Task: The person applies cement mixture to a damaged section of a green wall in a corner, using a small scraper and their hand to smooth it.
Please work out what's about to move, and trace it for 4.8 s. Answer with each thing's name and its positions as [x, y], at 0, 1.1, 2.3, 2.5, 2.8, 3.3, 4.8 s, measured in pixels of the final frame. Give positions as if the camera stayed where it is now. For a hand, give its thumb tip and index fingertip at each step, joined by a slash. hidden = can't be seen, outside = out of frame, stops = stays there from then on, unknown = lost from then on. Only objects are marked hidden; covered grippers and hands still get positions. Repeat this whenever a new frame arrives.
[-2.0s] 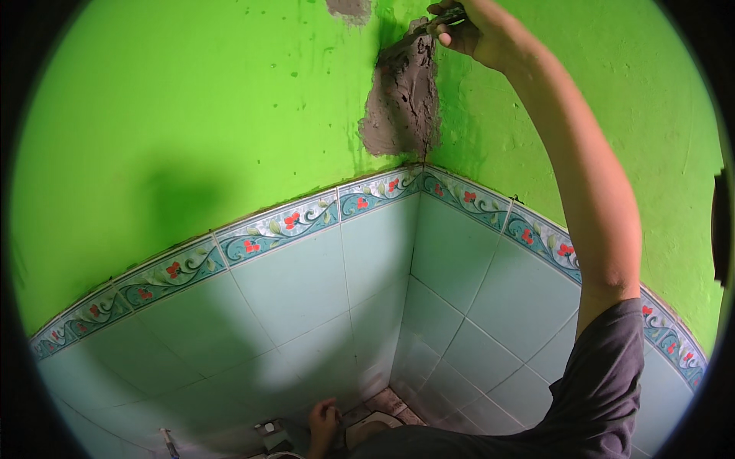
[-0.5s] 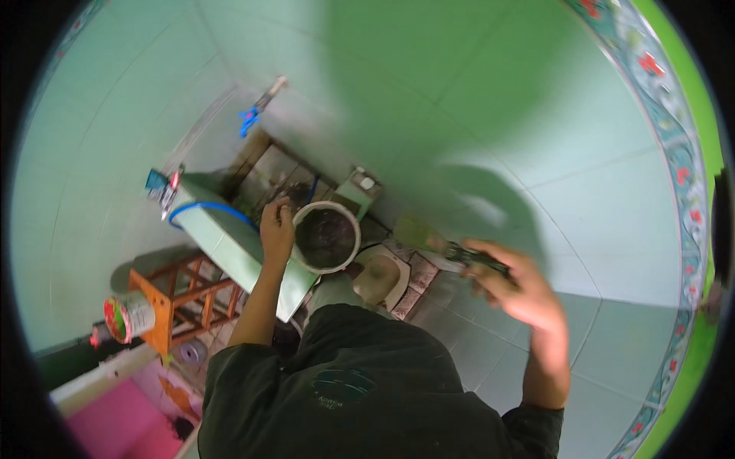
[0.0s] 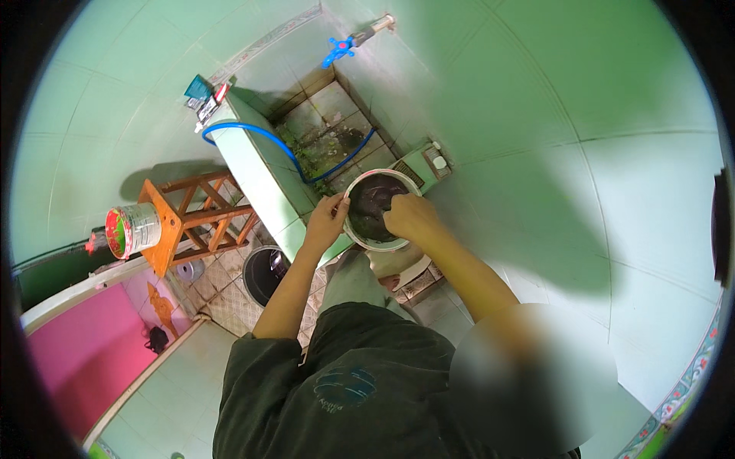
small scraper with dark handle: hidden [377, 218] [386, 216] [404, 222] [426, 232] [604, 348] hidden
left hand: [347, 201]/[345, 194] [348, 203]/[350, 194] [347, 201]/[350, 193] [347, 200]/[350, 192] [338, 193]/[340, 193] [431, 170]/[434, 169] [498, 281]/[496, 270]
right hand: [390, 214]/[397, 212] [378, 219]/[387, 222] [397, 221]/[397, 212] [418, 230]/[418, 220] [442, 252]/[444, 236] [588, 378]/[602, 360] unknown

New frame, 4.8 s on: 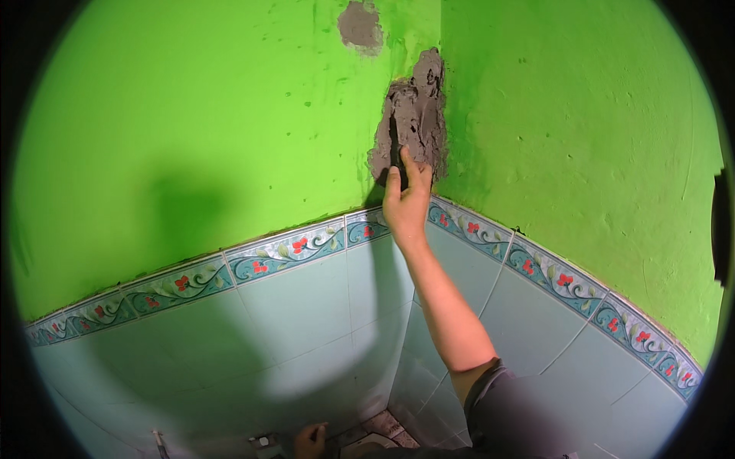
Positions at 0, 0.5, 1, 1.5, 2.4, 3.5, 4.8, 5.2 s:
small scraper with dark handle: [402, 140] [392, 127] [407, 146] [407, 154] [416, 144] [408, 142] [406, 188] [405, 203]
left hand: [324, 427]/[324, 424] [334, 429]/[332, 425] [336, 430]/[336, 426] [333, 431]/[333, 427] [339, 430]/[336, 428] [340, 430]/[336, 428] [348, 437]/[343, 434] [360, 448]/[355, 446]
right hand: [395, 170]/[405, 148] [373, 149]/[386, 136] [405, 173]/[409, 158] [398, 174]/[410, 163] [402, 165]/[408, 156] [399, 161]/[403, 152] [404, 218]/[410, 194] [405, 234]/[411, 206]

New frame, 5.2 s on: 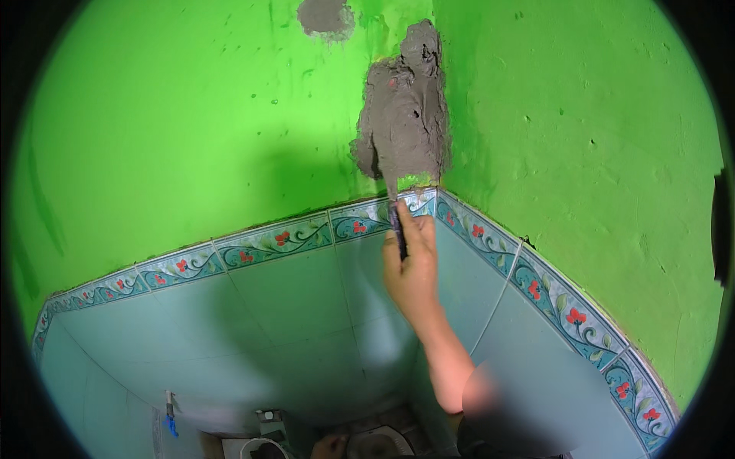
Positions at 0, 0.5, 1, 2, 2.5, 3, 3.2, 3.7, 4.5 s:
small scraper with dark handle: [393, 197] [375, 223] [282, 410] hidden hidden outside outside outside outside
white bucket of cement mix: [264, 452] [264, 452] [264, 452] [284, 455] outside stops
left hand: [344, 440]/[343, 437] [331, 441]/[331, 438] outside/[242, 458] outside outside stops
right hand: [389, 233]/[402, 201] [378, 266]/[386, 231] [305, 415]/[295, 405] [286, 450]/[287, 448] [297, 458]/[299, 456] outside outside outside outside

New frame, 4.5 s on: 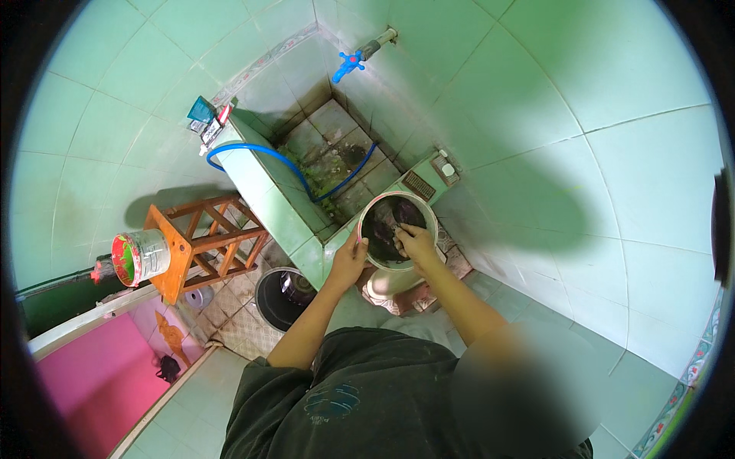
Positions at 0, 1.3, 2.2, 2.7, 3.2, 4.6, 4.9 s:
small scraper with dark handle: [397, 234] [401, 216] [385, 238] [394, 236] [438, 241] hidden hidden
white bucket of cement mix: [397, 231] [398, 230] [395, 229] [394, 229] [392, 226] [412, 218] [412, 218]
left hand: [366, 239]/[359, 220] [366, 239]/[360, 221] [365, 238]/[361, 220] [363, 238]/[360, 221] [361, 230]/[357, 219] [373, 249]/[370, 220] [384, 253]/[377, 223]
right hand: [396, 229]/[394, 230] [404, 225]/[406, 219] [398, 240]/[395, 237] [409, 237]/[405, 230] [452, 255]/[447, 241] unknown

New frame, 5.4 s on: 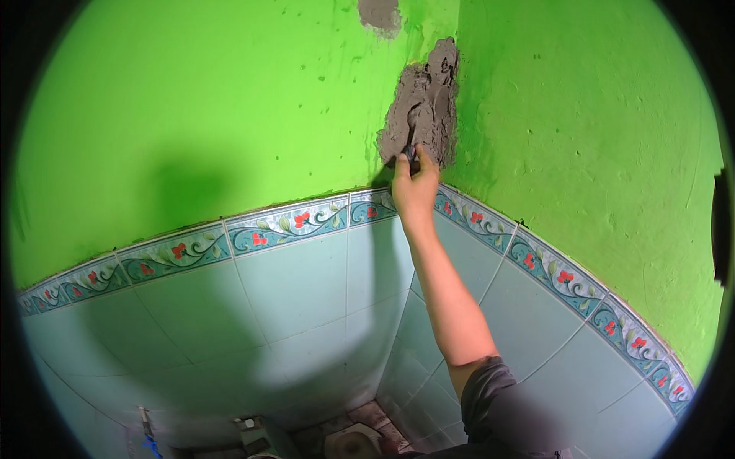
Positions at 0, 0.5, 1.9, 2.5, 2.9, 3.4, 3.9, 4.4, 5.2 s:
small scraper with dark handle: [415, 142] [380, 87] [412, 113] [357, 137] [378, 137] [411, 123] [424, 155] [420, 165] [295, 429]
right hand: [403, 156]/[419, 146] [390, 77]/[380, 83] [393, 101]/[403, 105] [342, 139]/[366, 128] [365, 141]/[379, 134] [391, 128]/[395, 125] [405, 164]/[415, 158] [405, 173]/[417, 168] [305, 424]/[296, 417]

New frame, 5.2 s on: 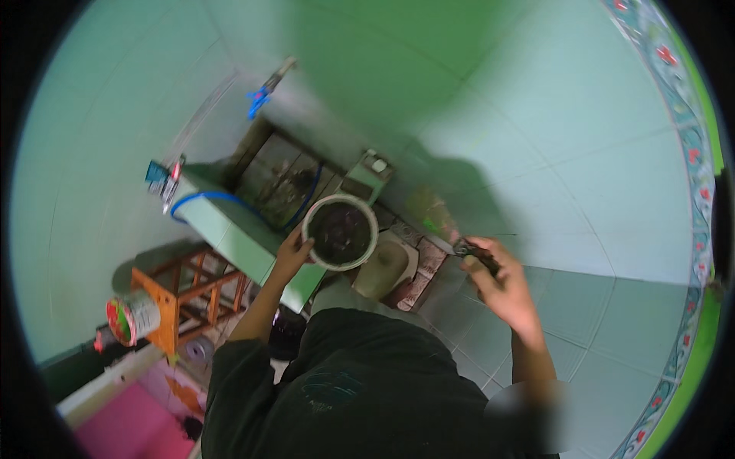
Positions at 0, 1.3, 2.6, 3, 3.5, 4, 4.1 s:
small scraper with dark handle: [455, 241] hidden hidden hidden [348, 238] [339, 246] [338, 244]
white bucket of cement mix: [340, 232] [295, 220] [295, 219] [298, 217] [299, 213] [305, 206] [303, 205]
right hand: [474, 252]/[469, 233] [351, 223]/[353, 219] [347, 224]/[347, 221] [348, 228]/[351, 228] [351, 241]/[358, 241] [337, 245]/[348, 250] [336, 244]/[346, 249]

